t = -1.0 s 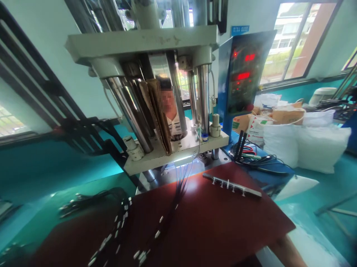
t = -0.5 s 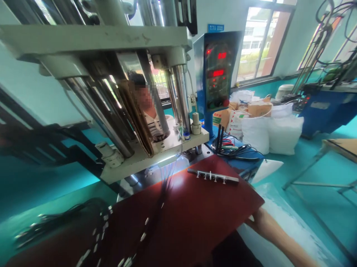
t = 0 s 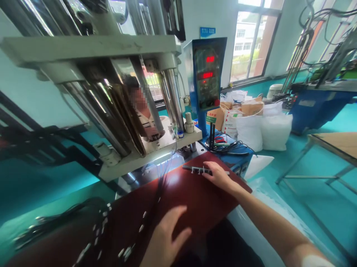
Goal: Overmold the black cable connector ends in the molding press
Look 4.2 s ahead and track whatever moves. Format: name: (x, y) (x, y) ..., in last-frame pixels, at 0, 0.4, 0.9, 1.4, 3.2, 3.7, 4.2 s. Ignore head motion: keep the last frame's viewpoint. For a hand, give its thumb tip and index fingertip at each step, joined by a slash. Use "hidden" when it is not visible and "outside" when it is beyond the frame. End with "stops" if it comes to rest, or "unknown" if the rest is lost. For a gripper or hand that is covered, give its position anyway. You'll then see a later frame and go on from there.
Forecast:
left hand: (185, 232)/(187, 211) (198, 181)/(189, 165) (200, 180)/(191, 165) (95, 232)/(91, 232) unknown

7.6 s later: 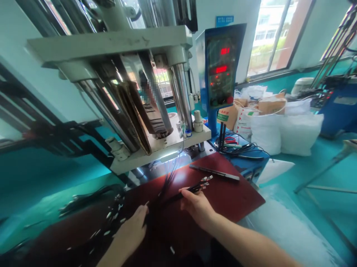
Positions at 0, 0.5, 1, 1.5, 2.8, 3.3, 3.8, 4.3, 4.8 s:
bunch of black cables with metal connectors: (167, 202) (196, 238) (202, 205) (188, 193) (180, 192) (183, 197) (183, 199) (182, 197) (182, 196)
left hand: (138, 223)/(147, 210) (155, 244)/(170, 241) (171, 202)/(186, 201) (194, 194)/(192, 197) (212, 180)/(206, 182) (216, 188)/(212, 193) (214, 189)/(212, 194) (215, 188)/(212, 191) (215, 189)/(213, 189)
right hand: (184, 191)/(181, 191) (226, 222)/(222, 222) (221, 201)/(219, 202) (200, 178)/(199, 174) (227, 188)/(224, 187) (216, 176)/(210, 180) (216, 179)/(212, 176) stops

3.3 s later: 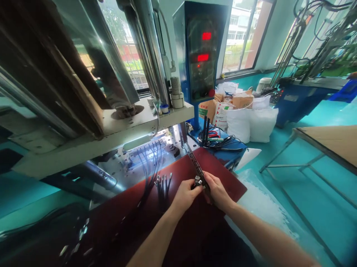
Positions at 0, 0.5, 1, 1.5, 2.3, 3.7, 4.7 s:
left hand: (203, 185)/(199, 191) (201, 187)/(200, 191) (202, 185)/(200, 189) (203, 186)/(200, 186) (200, 183)/(198, 184) (198, 179)/(196, 184) (194, 176)/(192, 183)
right hand: (203, 173)/(197, 177) (203, 176)/(198, 173) (203, 176)/(198, 173) (205, 176)/(198, 173) (204, 176)/(199, 172) (201, 179)/(196, 174) (201, 181)/(196, 175)

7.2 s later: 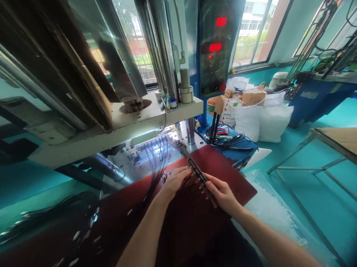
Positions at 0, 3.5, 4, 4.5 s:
cardboard-topped metal table: (339, 141) outside outside outside
right hand: (206, 183)/(200, 174) outside outside outside

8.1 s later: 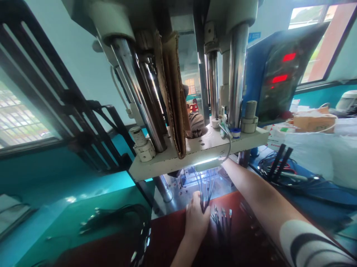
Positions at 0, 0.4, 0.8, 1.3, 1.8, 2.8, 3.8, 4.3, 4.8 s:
long metal fixture bar: (255, 226) (255, 226) (255, 226) (255, 226) (255, 226) (255, 226) (255, 226) (274, 245) (254, 209)
long metal fixture bar: hidden (206, 169) (216, 177) (276, 196) (285, 212) stops
bunch of black cables with metal connectors: (224, 231) (224, 231) (224, 231) (224, 231) (224, 231) (224, 231) (224, 231) (224, 231) (229, 253)
bunch of black cables with molded ends: (204, 204) (227, 226) (263, 248) outside outside hidden outside outside outside
left hand: (208, 207)/(204, 197) (222, 199)/(228, 200) (258, 219)/(259, 229) outside outside outside/(10, 249) (91, 240)/(85, 250) outside/(110, 263) outside/(195, 238)

